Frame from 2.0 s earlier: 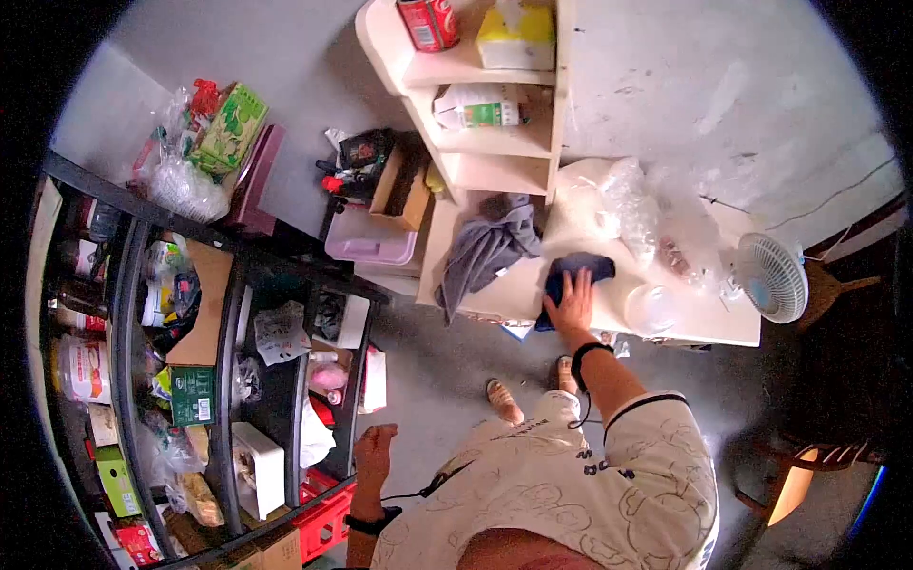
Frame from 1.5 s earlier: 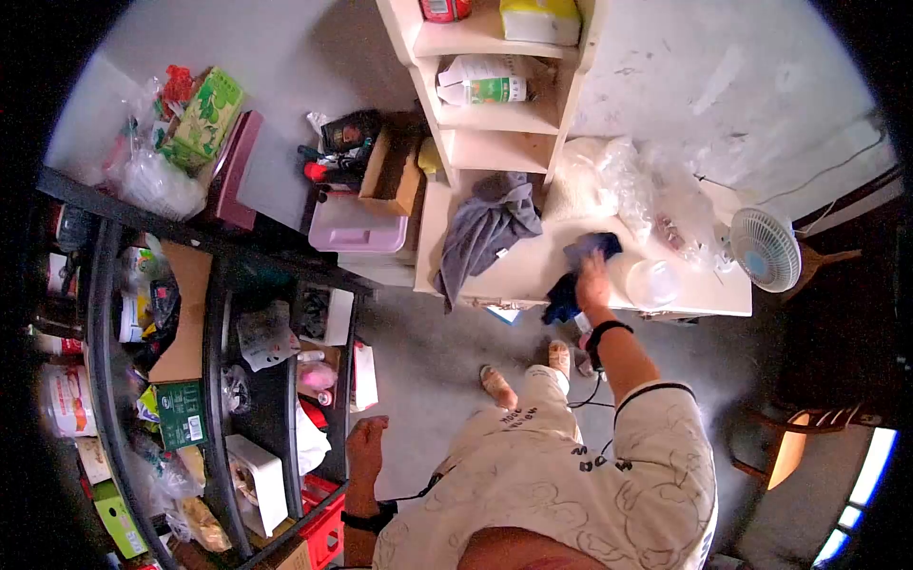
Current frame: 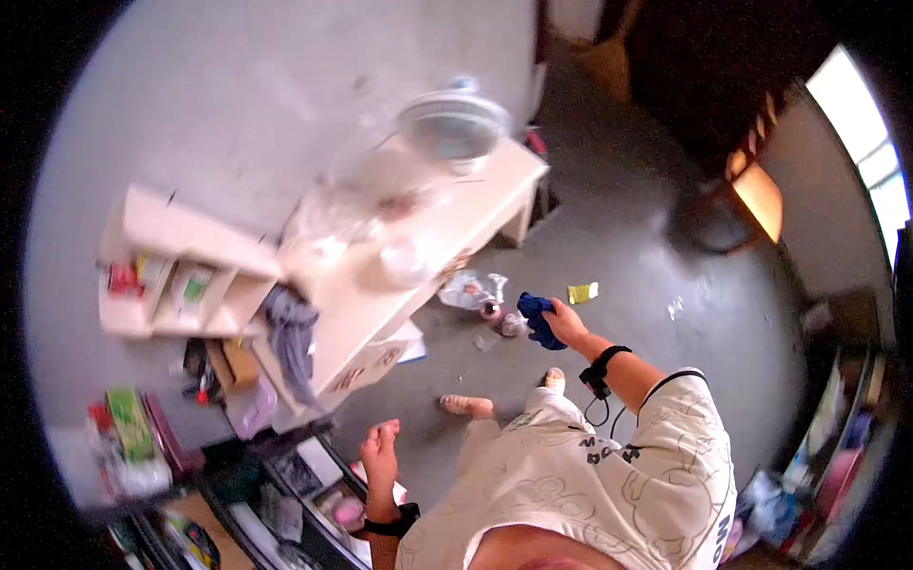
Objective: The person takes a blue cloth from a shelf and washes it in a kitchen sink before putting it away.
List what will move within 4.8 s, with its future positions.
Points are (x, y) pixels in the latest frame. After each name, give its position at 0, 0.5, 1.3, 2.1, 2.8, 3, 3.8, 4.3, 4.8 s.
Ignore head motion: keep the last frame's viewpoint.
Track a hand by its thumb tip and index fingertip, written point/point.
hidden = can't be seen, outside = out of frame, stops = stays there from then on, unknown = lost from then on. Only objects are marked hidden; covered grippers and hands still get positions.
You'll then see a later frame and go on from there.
dark blue cloth: (539, 319) (688, 305) (746, 162) (674, 17) outside outside outside outside outside
left hand: (387, 424)/(396, 425) (583, 256)/(582, 266) (681, 29)/(681, 37) outside outside outside outside outside outside
right hand: (543, 310)/(543, 299) (703, 299)/(695, 290) (757, 163)/(753, 162) (680, 13)/(683, 19) outside outside outside outside outside

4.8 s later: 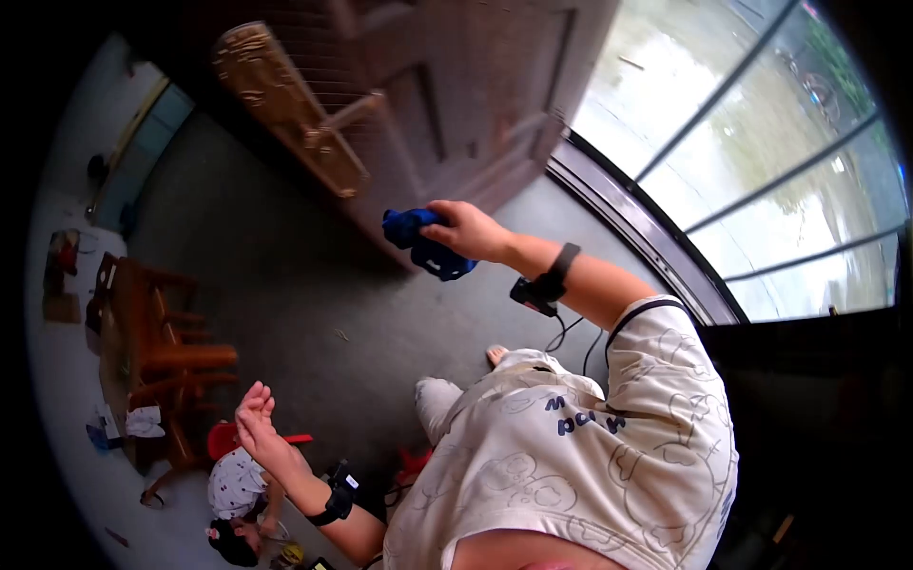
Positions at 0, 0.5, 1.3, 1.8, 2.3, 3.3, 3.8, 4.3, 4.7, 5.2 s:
dark blue cloth: (428, 242) (310, 205) (179, 105) (184, 75) (186, 48) outside (267, 1) stops
left hand: (239, 405)/(258, 396) (150, 284)/(161, 284) (141, 157)/(146, 157) (179, 78)/(182, 75) (180, 44)/(184, 43) outside outside (273, 4)/(273, 6) stops
right hand: (426, 227)/(424, 212) (318, 178)/(323, 181) (181, 95)/(182, 96) (186, 69)/(186, 70) (191, 42)/(192, 43) outside (272, 2)/(275, 1) (263, 2)/(266, 2) (267, 3)/(269, 6) (275, 1)/(276, 4)

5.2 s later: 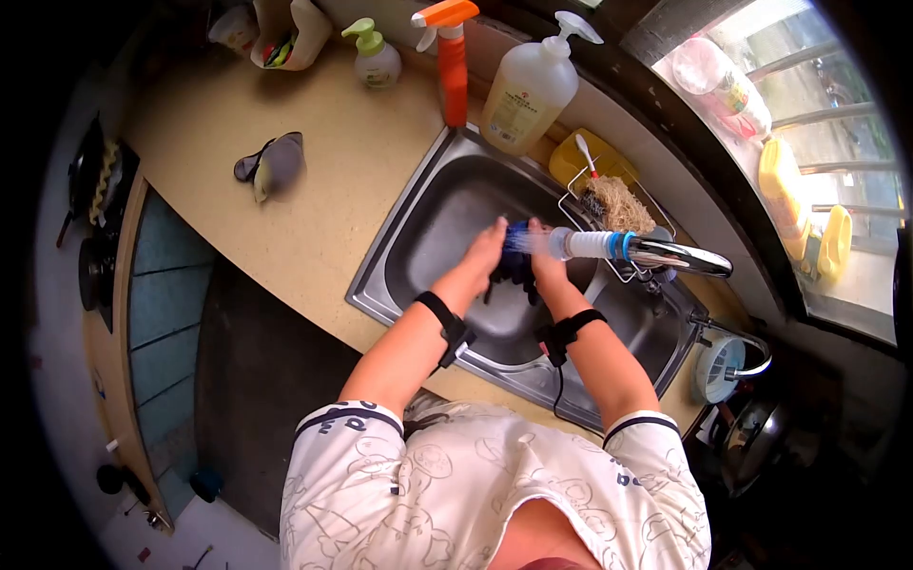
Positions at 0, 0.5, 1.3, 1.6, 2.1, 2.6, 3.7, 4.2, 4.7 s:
dark blue cloth: (514, 259) (505, 264) (487, 260) (481, 262) (492, 272) (502, 260) (488, 258) (485, 262) (474, 251)
left hand: (500, 213)/(513, 226) (485, 230)/(503, 238) (502, 233)/(492, 227) (480, 226)/(463, 228) (490, 230)/(502, 245) (492, 233)/(501, 245) (465, 229)/(479, 242) (481, 219)/(489, 230) (477, 225)/(465, 216)
right hand: (529, 218)/(529, 229) (519, 234)/(520, 243) (504, 260)/(505, 257) (525, 245)/(528, 246) (480, 251)/(482, 242) (522, 221)/(525, 223) (493, 241)/(490, 239) (503, 234)/(502, 230) (550, 299)/(566, 264)

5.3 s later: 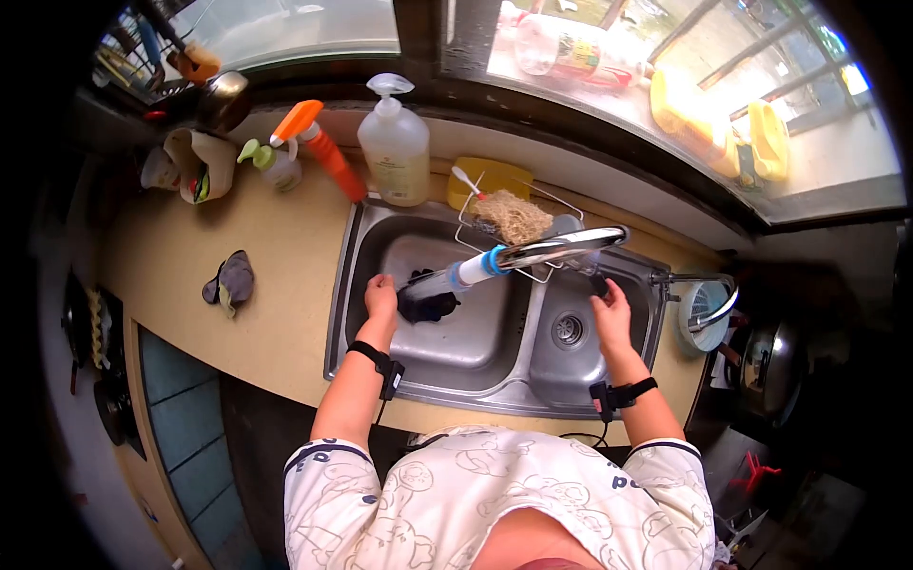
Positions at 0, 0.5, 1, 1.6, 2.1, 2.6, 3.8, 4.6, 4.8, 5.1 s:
chrome faucet handle: (598, 284) (584, 270) stops
left hand: (390, 271)/(384, 271) (387, 267)/(378, 265) (385, 272)/(376, 270) (377, 294)/(369, 292) (366, 290)/(359, 286) (367, 300)/(362, 296) (369, 310)/(364, 306) (368, 303)/(376, 304) (375, 299)/(381, 300) (393, 299)/(392, 302)
right hand: (594, 296)/(606, 281) (589, 341)/(588, 320) (613, 305)/(614, 292) (486, 320)/(481, 309) (485, 403)/(482, 359) unknown

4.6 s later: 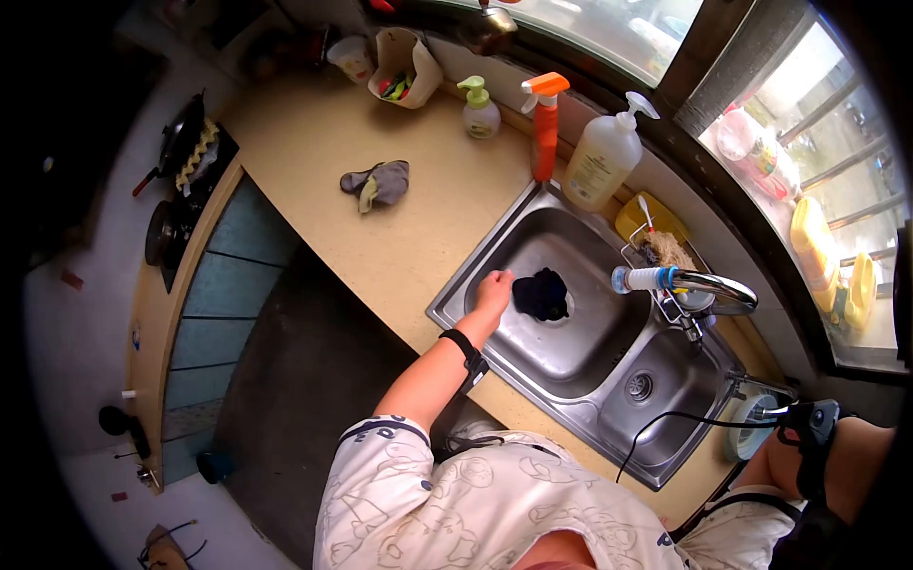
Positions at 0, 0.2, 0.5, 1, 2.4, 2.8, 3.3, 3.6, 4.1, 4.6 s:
dark blue cloth: (541, 295) (541, 295) (541, 295) (546, 294) (546, 283) (560, 311) (557, 290) (547, 303) (554, 299) (556, 292)
left hand: (510, 268)/(513, 274) (516, 269)/(517, 274) (523, 280)/(516, 283) (535, 294)/(527, 284) (531, 246)/(541, 262) (549, 267)/(562, 283) (546, 260)/(559, 279) (555, 255)/(549, 261) (548, 265)/(561, 278) (548, 258)/(560, 271)

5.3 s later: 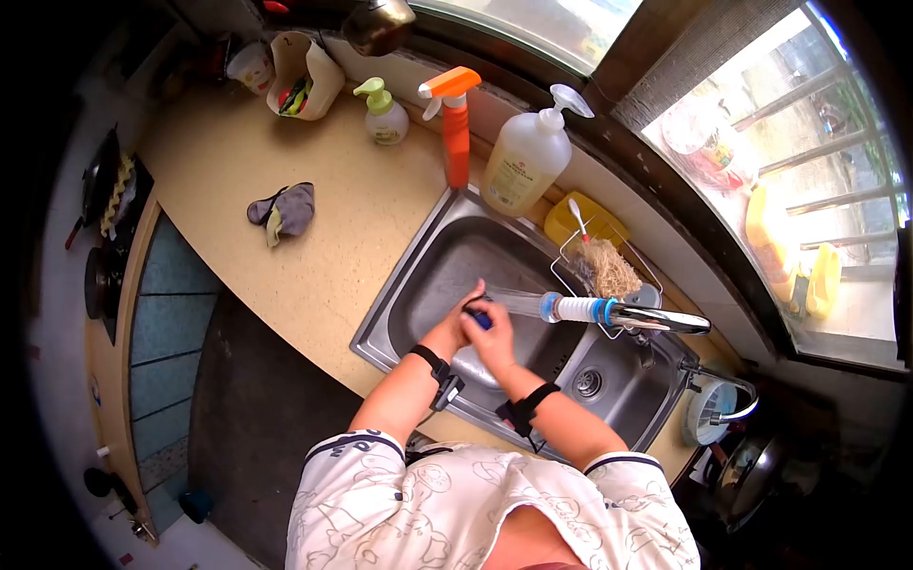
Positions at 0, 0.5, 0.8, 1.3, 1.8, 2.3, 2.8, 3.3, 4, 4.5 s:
dark blue cloth: (479, 316) (492, 311) (491, 315) (491, 323) (487, 315) (490, 306) (501, 308) (495, 300) (496, 294) (493, 304)
left hand: (476, 279)/(495, 301) (478, 285)/(496, 297) (480, 291)/(488, 294) (501, 296)/(504, 298) (507, 300)/(499, 301) (501, 285)/(491, 288) (482, 300)/(489, 284) (481, 294)/(487, 273) (502, 259)/(502, 249) (480, 281)/(495, 300)
right hand: (467, 313)/(476, 300) (488, 303)/(493, 308) (511, 279)/(500, 287) (520, 281)/(497, 282) (469, 337)/(470, 332) (478, 324)/(496, 314) (521, 294)/(509, 300) (544, 290)/(528, 289) (508, 311)/(511, 297) (493, 306)/(491, 304)

